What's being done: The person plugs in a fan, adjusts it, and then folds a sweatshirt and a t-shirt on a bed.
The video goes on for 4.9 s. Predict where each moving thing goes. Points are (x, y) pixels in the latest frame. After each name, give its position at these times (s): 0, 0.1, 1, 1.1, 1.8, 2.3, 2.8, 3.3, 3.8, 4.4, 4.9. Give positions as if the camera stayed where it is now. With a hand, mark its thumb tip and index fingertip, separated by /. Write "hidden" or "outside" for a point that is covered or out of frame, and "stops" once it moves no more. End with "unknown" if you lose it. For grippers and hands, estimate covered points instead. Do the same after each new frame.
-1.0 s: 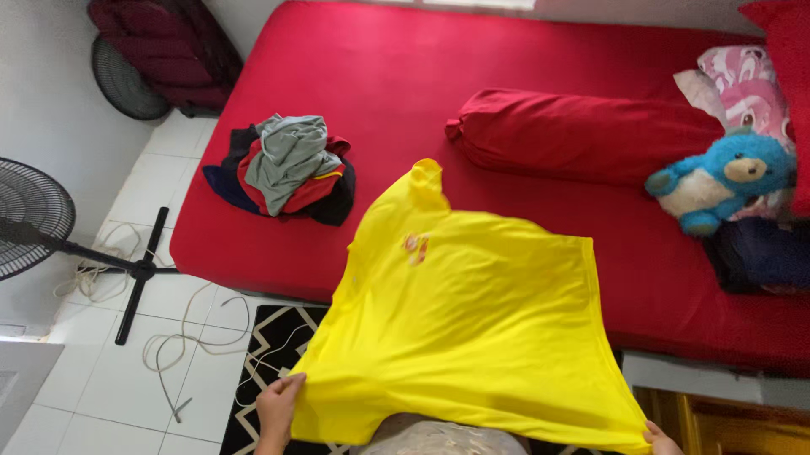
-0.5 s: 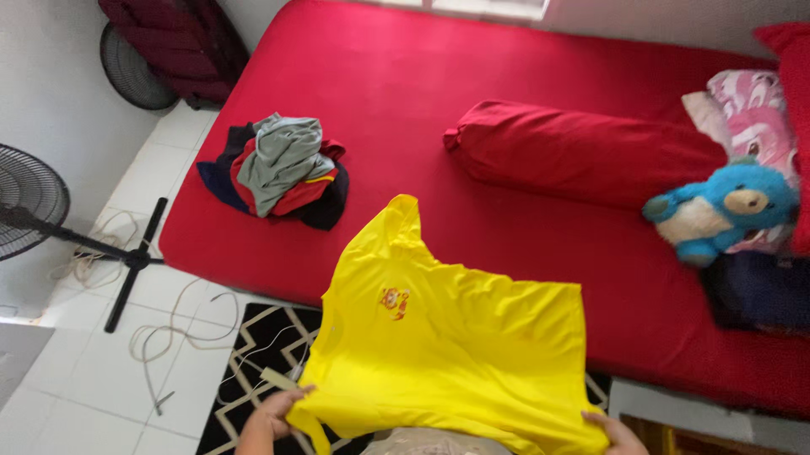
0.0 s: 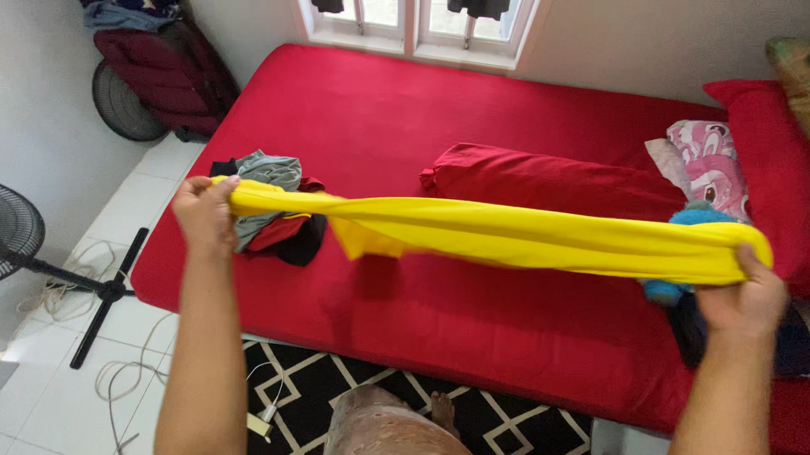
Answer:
yellow t-shirt: (487, 234) (497, 229) (441, 354) (441, 354) (439, 345) (442, 329) (443, 329) (445, 333) (439, 350) (428, 360) (406, 420)
left hand: (234, 183)/(215, 182) (233, 199)/(216, 184) (273, 388)/(270, 378) (267, 395)/(266, 385) (291, 410)/(283, 399) (312, 330)/(303, 325) (297, 319)/(296, 318) (316, 300)/(310, 303) (320, 303)/(315, 306) (289, 318)/(286, 313) (227, 398)/(220, 385)
right hand: (747, 245)/(725, 226) (767, 269)/(741, 247) (595, 445)/outside (603, 449)/outside (555, 425)/(561, 429) (470, 335)/(473, 330) (414, 341)/(417, 339) (486, 363)/(488, 362) (554, 362)/(578, 363) (578, 379)/(577, 387) (603, 437)/(619, 433)

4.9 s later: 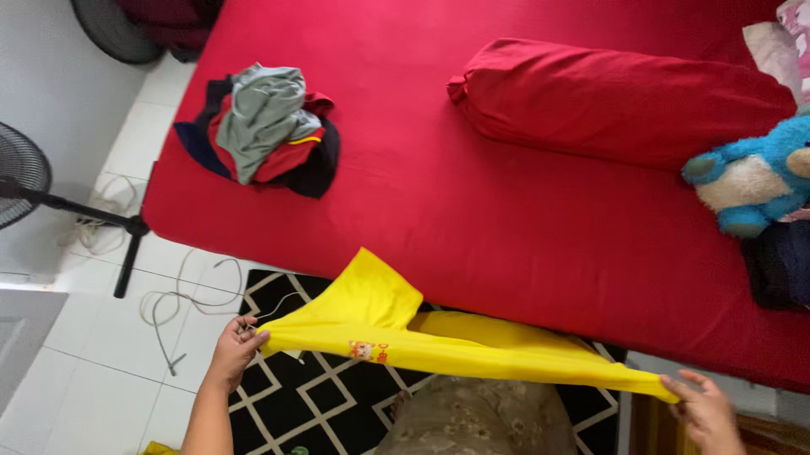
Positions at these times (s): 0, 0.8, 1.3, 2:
yellow t-shirt: (443, 348) (531, 152) (548, 71) (483, 234)
left hand: (265, 333)/(257, 321) outside (247, 25)/(228, 15) (336, 263)/(325, 265)
right hand: (658, 370)/(674, 364) outside outside (658, 303)/(665, 300)

